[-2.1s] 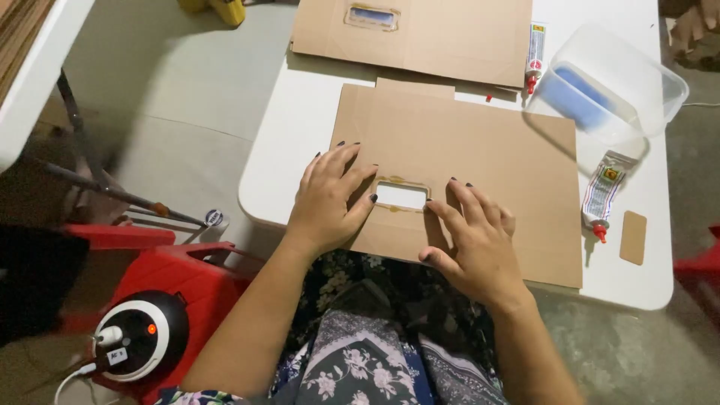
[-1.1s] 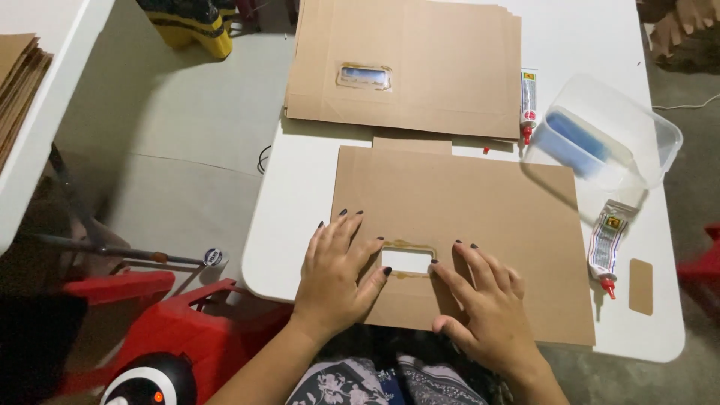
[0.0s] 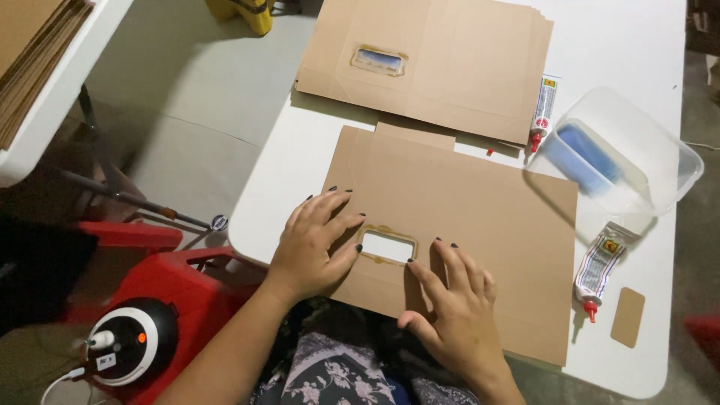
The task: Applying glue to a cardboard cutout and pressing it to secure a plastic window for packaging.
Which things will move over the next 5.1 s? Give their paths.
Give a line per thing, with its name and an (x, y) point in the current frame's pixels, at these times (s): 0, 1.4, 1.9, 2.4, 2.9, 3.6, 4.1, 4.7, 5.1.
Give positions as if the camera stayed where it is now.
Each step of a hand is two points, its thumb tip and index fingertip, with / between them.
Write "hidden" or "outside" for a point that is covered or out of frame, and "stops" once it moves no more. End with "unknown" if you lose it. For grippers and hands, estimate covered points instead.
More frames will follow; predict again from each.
left hand: (353, 245)/(361, 222) (352, 249)/(365, 226) (367, 258)/(371, 227) (361, 255)/(363, 229) (357, 252)/(362, 232) (366, 300)/(375, 258) (361, 325)/(381, 267) (363, 309)/(377, 258) (374, 309)/(375, 259)
right hand: (397, 317)/(413, 265) (399, 310)/(415, 258) (397, 300)/(419, 254) (396, 308)/(417, 261) (395, 309)/(415, 267) (379, 321)/(393, 264) (398, 326)/(405, 266) stops

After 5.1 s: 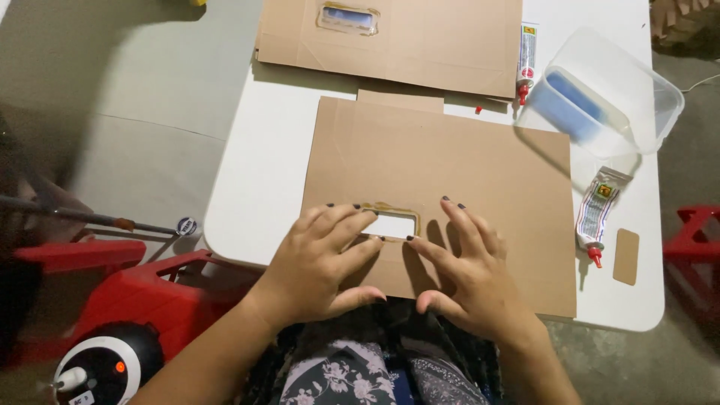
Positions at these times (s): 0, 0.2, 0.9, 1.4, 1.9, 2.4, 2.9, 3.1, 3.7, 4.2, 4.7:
left hand: (386, 295)/(378, 241) (383, 289)/(374, 245) (402, 302)/(388, 242) (388, 260)/(385, 214) (394, 251)/(387, 208) (378, 242)/(368, 208) (374, 236)/(372, 217) (364, 228)/(366, 205) (368, 231)/(368, 209) (364, 231)/(367, 213) (358, 225)/(367, 211)
right hand: (416, 305)/(413, 242) (426, 303)/(421, 246) (424, 297)/(431, 243) (392, 274)/(400, 214) (398, 269)/(406, 216) (400, 267)/(404, 217) (400, 265)/(405, 217) (401, 265)/(404, 217) (404, 259)/(405, 216) (421, 257)/(423, 214) (413, 257)/(413, 214)

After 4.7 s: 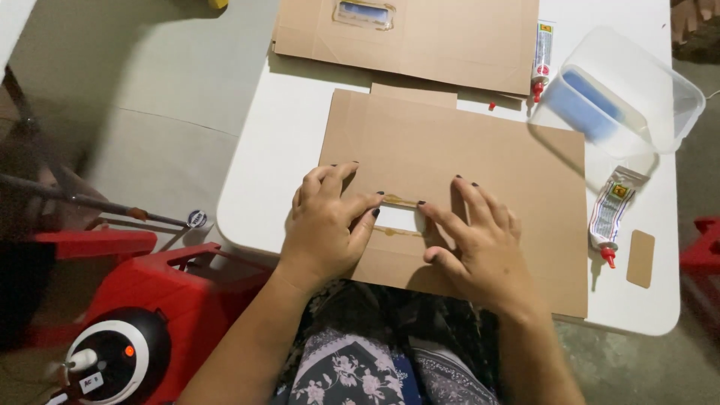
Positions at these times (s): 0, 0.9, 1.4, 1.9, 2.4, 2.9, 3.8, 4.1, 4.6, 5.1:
left hand: (370, 215)/(379, 202) (366, 220)/(377, 202) (362, 207)/(365, 180) (370, 225)/(367, 176) (377, 228)/(365, 166) (370, 225)/(362, 168) (377, 228)/(363, 170) (378, 229)/(363, 171) (366, 218)/(365, 177) (361, 216)/(370, 181)
right hand: (424, 251)/(426, 208) (419, 275)/(429, 220) (422, 279)/(430, 225) (420, 277)/(430, 224) (420, 278)/(431, 224) (420, 278)/(430, 226) (404, 290)/(407, 238) (433, 284)/(430, 243) (430, 281)/(430, 241) (427, 283)/(432, 245)

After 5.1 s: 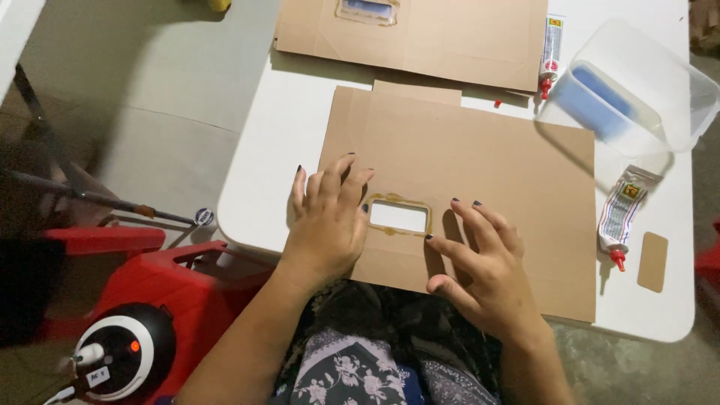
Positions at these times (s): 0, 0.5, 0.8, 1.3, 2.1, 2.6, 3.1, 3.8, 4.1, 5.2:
cardboard sheet with plastic window: (457, 196) (457, 196) (457, 196) (457, 196) (457, 196) (457, 196) (457, 196) (457, 196) (457, 196) (462, 180)
left hand: (361, 215)/(370, 179) (362, 215)/(374, 197) (362, 213)/(374, 197) (360, 204)/(368, 198) (392, 196)/(359, 181) (383, 193)/(360, 175) (363, 183)/(359, 174) (374, 194)/(359, 175) (364, 180)/(358, 173) (341, 79)/(323, 101)
right hand: (427, 283)/(433, 244) (431, 277)/(437, 241) (387, 264)/(390, 200) (427, 253)/(432, 208) (399, 257)/(404, 199) (435, 252)/(437, 206) (433, 279)/(438, 225) (424, 283)/(434, 233) (421, 290)/(431, 243) (469, 274)/(461, 267)

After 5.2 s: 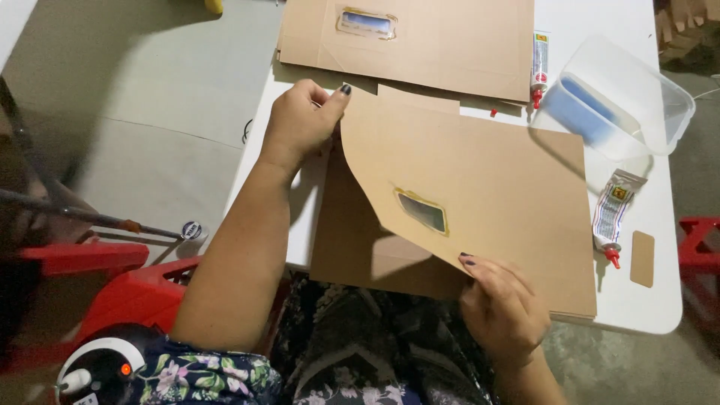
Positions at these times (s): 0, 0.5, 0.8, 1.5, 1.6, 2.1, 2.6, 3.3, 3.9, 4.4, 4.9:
cardboard sheet with plastic window: (467, 186) (448, 202) (462, 185) (439, 9) (414, 1) (421, 17) (406, 48) stops
crumpled glue tube with red nozzle: (613, 214) (613, 214) (613, 214) (613, 214) (613, 214) (613, 214) (609, 203) (553, 140) (479, 186) (445, 254) (442, 239)
left hand: (346, 89)/(327, 111) (334, 139)/(331, 140) (329, 118)/(341, 98) (284, 5)/outside outside (318, 20)/outside (390, 139)/(394, 119) (369, 128)/(372, 118) (413, 190)/(418, 189) (347, 219)/(340, 180) (348, 218)/(343, 181)
right hand: (480, 276)/(471, 269) (504, 265)/(509, 254) (578, 243)/(609, 209) (658, 221)/(675, 197) (653, 237)/(671, 211) (644, 239)/(659, 227) (598, 228)/(633, 209) (532, 162)/(531, 167) (426, 197)/(424, 194) (428, 232)/(430, 225) (420, 238)/(414, 235)

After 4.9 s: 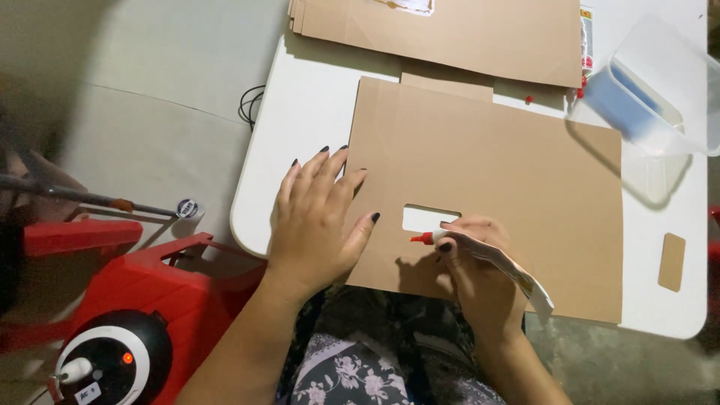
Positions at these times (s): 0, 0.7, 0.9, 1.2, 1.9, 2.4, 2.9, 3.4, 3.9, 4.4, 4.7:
crumpled glue tube with red nozzle: (489, 256) (457, 251) (459, 251) (449, 245) (443, 251) (440, 256) (468, 249) (469, 254) (491, 259) (567, 225) (558, 239)
left hand: (369, 217)/(364, 175) (369, 215)/(363, 173) (370, 215)/(362, 175) (369, 215)/(362, 175) (369, 215)/(362, 174) (368, 216)/(363, 175) (368, 214)/(363, 174) (370, 214)/(363, 175) (370, 214)/(364, 175) (413, 164)/(410, 149) (409, 148)/(412, 138)
right hand: (450, 243)/(441, 238) (428, 225)/(425, 232) (428, 224)/(428, 226) (417, 220)/(417, 221) (414, 221)/(415, 223) (413, 228)/(419, 225) (428, 224)/(434, 231) (431, 224)/(439, 224) (441, 232)/(454, 230) (512, 221)/(501, 223) (491, 220)/(489, 228)

